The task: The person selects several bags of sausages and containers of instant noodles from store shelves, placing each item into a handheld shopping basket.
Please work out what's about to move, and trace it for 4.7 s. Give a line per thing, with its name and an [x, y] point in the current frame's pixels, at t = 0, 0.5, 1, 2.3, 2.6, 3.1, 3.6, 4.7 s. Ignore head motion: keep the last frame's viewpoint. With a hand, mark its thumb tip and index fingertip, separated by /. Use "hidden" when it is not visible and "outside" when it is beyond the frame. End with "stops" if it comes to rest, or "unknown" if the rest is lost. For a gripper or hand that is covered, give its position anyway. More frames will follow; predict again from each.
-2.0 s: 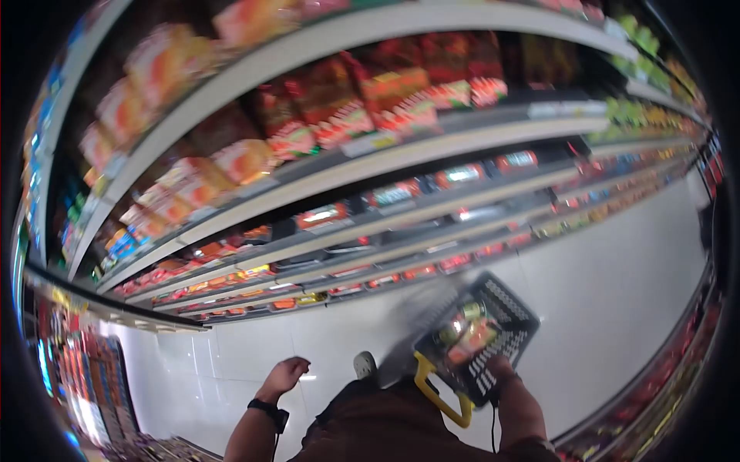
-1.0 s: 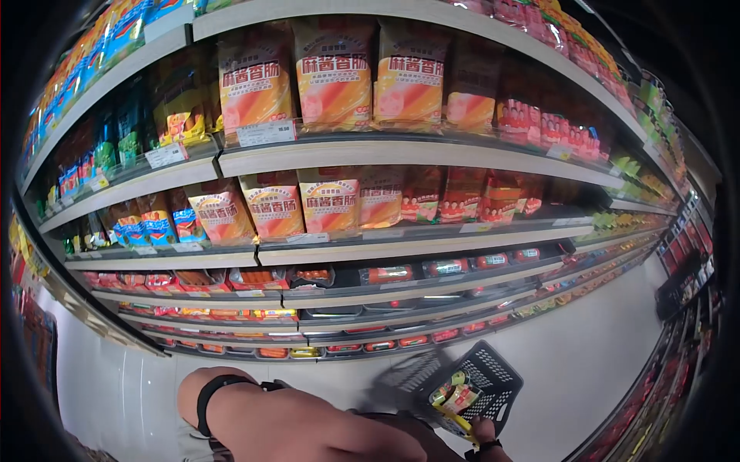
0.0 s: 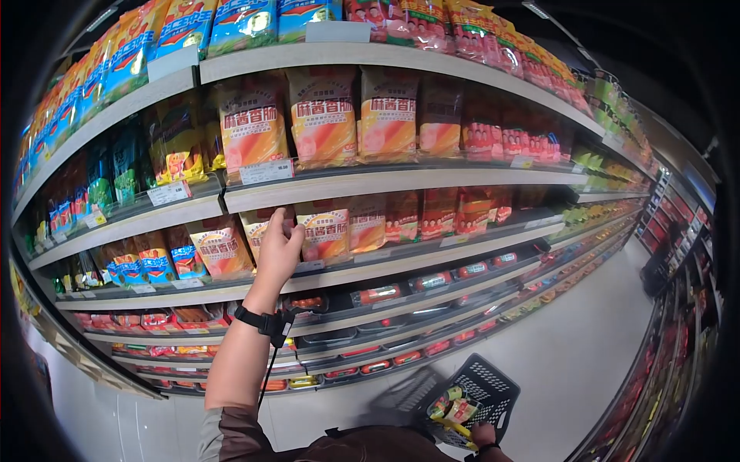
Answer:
yellow and orange sausage bag: [325, 234] [324, 233] [325, 230] [328, 229] [329, 227] [334, 219] [377, 346] [430, 396]
left hand: [297, 226]/[283, 207] [305, 209]/[297, 213] [306, 209]/[305, 211] [307, 214]/[315, 220] [309, 211]/[317, 208] [302, 195]/[311, 192] [362, 314]/[370, 315] [429, 389]/[430, 387]
right hand: [476, 424]/[476, 428] [472, 425]/[473, 428] [473, 425]/[473, 427] [473, 425]/[473, 426] [472, 425]/[473, 427] [470, 425]/[471, 426] [470, 426]/[470, 426] [445, 398]/[443, 398]

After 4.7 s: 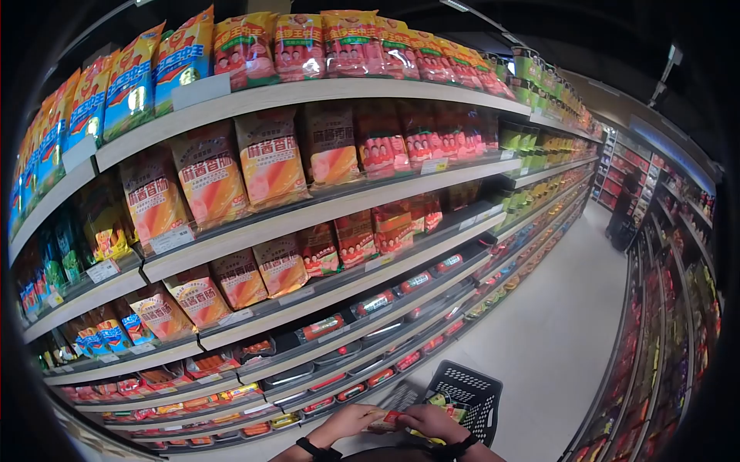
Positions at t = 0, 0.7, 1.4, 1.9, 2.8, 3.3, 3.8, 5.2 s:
yellow and orange sausage bag: [387, 420] [496, 364] [468, 396] [466, 397] [461, 407] hidden hidden hidden
left hand: [382, 415]/[385, 412] [381, 430]/[378, 433] outside outside outside unknown
right hand: [401, 420]/[402, 420] [503, 368]/[503, 372] [472, 415]/[473, 419] [472, 418]/[470, 419] [449, 423]/[449, 430] unknown

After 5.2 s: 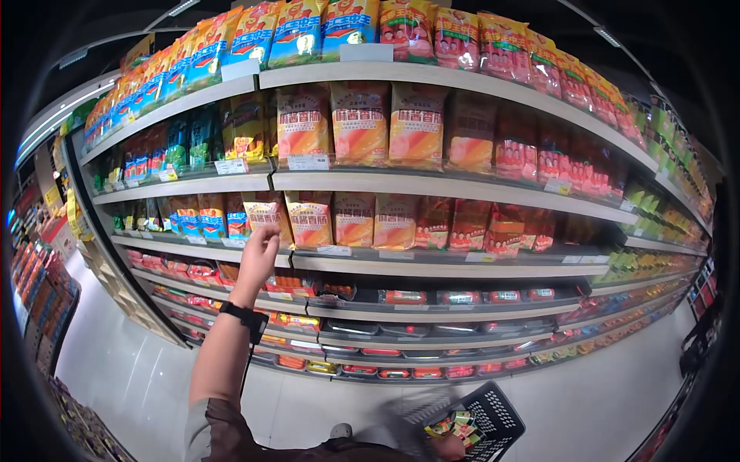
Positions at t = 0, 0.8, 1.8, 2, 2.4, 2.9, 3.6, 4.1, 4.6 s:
yellow and orange sausage bag: [310, 221] [310, 221] [308, 219] [305, 218] [304, 220] [307, 220] [292, 215] [289, 292] [358, 375]
left hand: [276, 238]/[276, 233] [283, 206]/[279, 194] [286, 195]/[286, 197] [282, 198]/[283, 200] [282, 204]/[288, 201] [285, 202]/[292, 203] [264, 184]/[274, 182] [273, 253]/[280, 259] [344, 361]/[349, 362]
right hand: [427, 439]/[431, 437] [428, 444]/[437, 442] [429, 443]/[441, 439] [429, 442]/[442, 438] [427, 439]/[440, 438] [426, 439]/[439, 445] [429, 441]/[443, 442] [432, 442]/[439, 443] [384, 393]/[389, 388]

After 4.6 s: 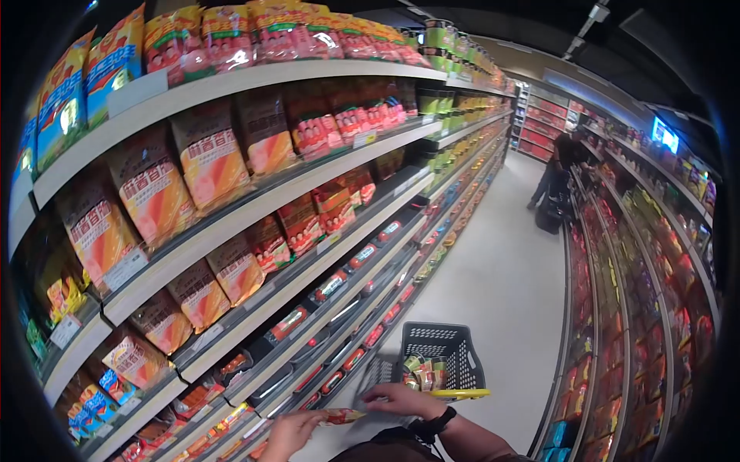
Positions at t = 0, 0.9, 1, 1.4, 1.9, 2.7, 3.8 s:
yellow and orange sausage bag: [339, 416] [377, 428] [383, 426] [454, 357] [464, 340] [441, 366] [420, 391]
left hand: [319, 419]/[322, 415] [364, 427]/[370, 422] [370, 423]/[375, 418] [376, 392]/[382, 396] outside outside outside
right hand: [371, 407]/[367, 400] [398, 419]/[397, 418] [405, 416]/[405, 415] [472, 348]/[472, 352] [473, 333]/[474, 337] [447, 376]/[451, 379] [460, 386]/[461, 388]

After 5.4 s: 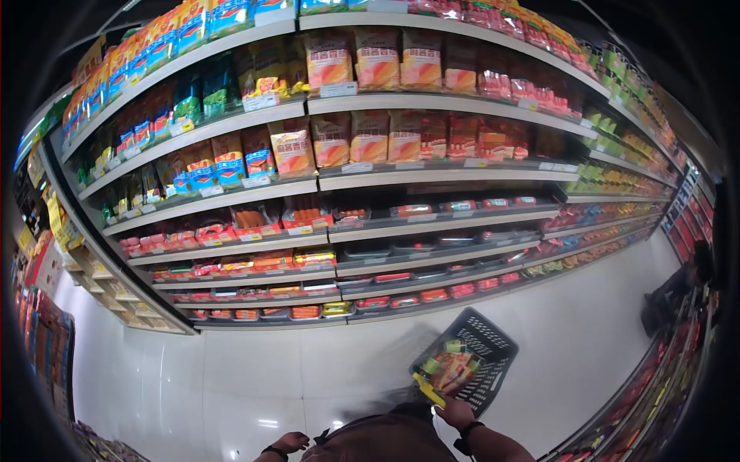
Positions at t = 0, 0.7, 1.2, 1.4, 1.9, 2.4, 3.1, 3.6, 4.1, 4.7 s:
black shopping basket with yellow handle: [465, 362] [473, 355] [465, 362] [462, 364] [464, 356] [464, 356] [465, 355] [456, 360] [458, 351] [476, 319]
right hand: [435, 409]/[443, 400] [450, 378]/[458, 379] unknown

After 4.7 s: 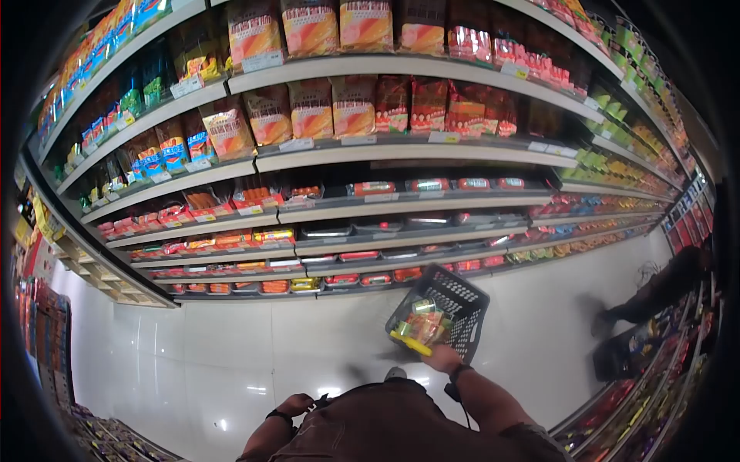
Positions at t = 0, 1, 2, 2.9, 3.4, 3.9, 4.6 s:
black shopping basket with yellow handle: [438, 314] [437, 298] [422, 294] [441, 298] [438, 300] [429, 294] [429, 294]
thick red wrapped sausage: [372, 187] [372, 187] [372, 187] [378, 181] [348, 200] [322, 249] [348, 263]
left hand: [312, 401]/[312, 401] [272, 250]/[271, 253] [351, 191]/[354, 186] [371, 182]/[369, 171] [337, 207]/[335, 199] [311, 257]/[312, 255] [336, 277]/[342, 261]
right hand: [422, 358]/[428, 353] [428, 348]/[434, 347] [402, 347]/[409, 349] [402, 345]/[411, 351] [403, 345]/[412, 348] [409, 318]/[414, 319] [361, 262]/[363, 275]

